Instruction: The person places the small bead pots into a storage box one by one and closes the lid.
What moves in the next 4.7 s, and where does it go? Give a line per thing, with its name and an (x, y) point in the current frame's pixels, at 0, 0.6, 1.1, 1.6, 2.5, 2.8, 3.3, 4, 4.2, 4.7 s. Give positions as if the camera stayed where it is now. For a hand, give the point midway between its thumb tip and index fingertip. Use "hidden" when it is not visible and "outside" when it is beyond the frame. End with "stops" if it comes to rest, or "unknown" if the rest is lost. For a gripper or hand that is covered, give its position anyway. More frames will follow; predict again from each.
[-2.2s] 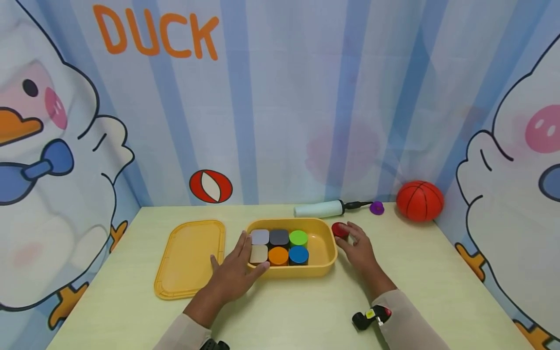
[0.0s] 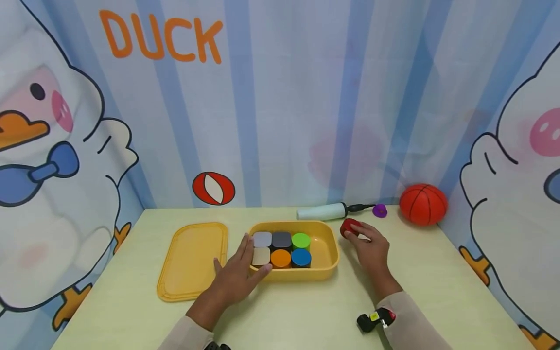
red bead pot: (349, 227) (344, 225) (333, 228) (323, 233) (321, 244) (320, 246) (320, 249) stops
right hand: (343, 223) (339, 220) (331, 222) (322, 229) (316, 238) (316, 241) stops

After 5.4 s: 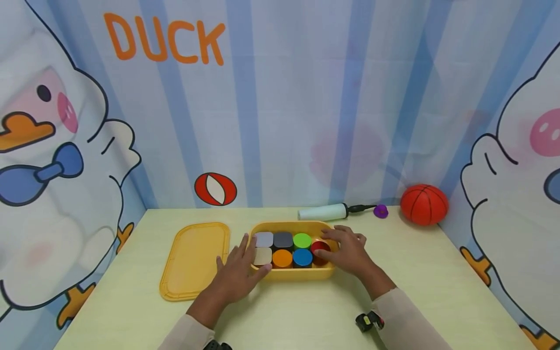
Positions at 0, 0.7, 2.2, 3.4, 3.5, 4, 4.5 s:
right hand: (314, 238) (307, 237) (238, 252) (211, 254) (212, 254) (215, 260) (215, 261)

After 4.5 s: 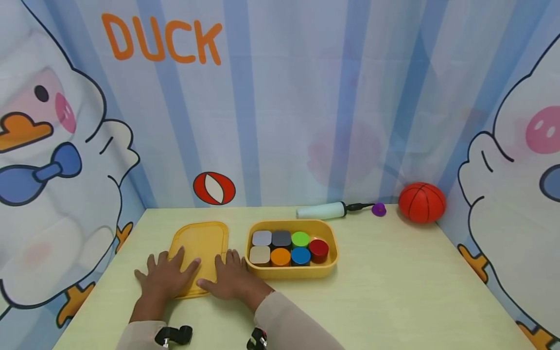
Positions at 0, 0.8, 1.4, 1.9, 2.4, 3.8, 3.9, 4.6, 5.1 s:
yellow storage box lid: (197, 260) (193, 246) (202, 239) (224, 242) (253, 237) (284, 215) (284, 214) (290, 208) (292, 213)
left hand: (197, 248) (200, 237) (210, 229) (226, 232) (232, 216) (253, 192) (250, 193) (257, 203) (262, 213)
right hand: (213, 260) (211, 250) (222, 245) (245, 245) (273, 235) (313, 218) (315, 220) (326, 216) (325, 219)

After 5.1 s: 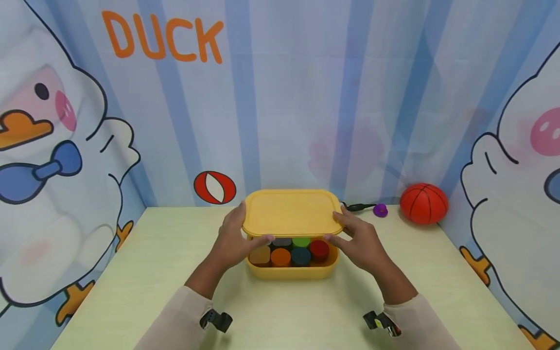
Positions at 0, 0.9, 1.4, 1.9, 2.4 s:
yellow storage box lid: (293, 213) (295, 233) (295, 240) (294, 242) (293, 244)
left hand: (263, 213) (263, 234) unknown
right hand: (325, 220) (325, 240) (324, 247) unknown

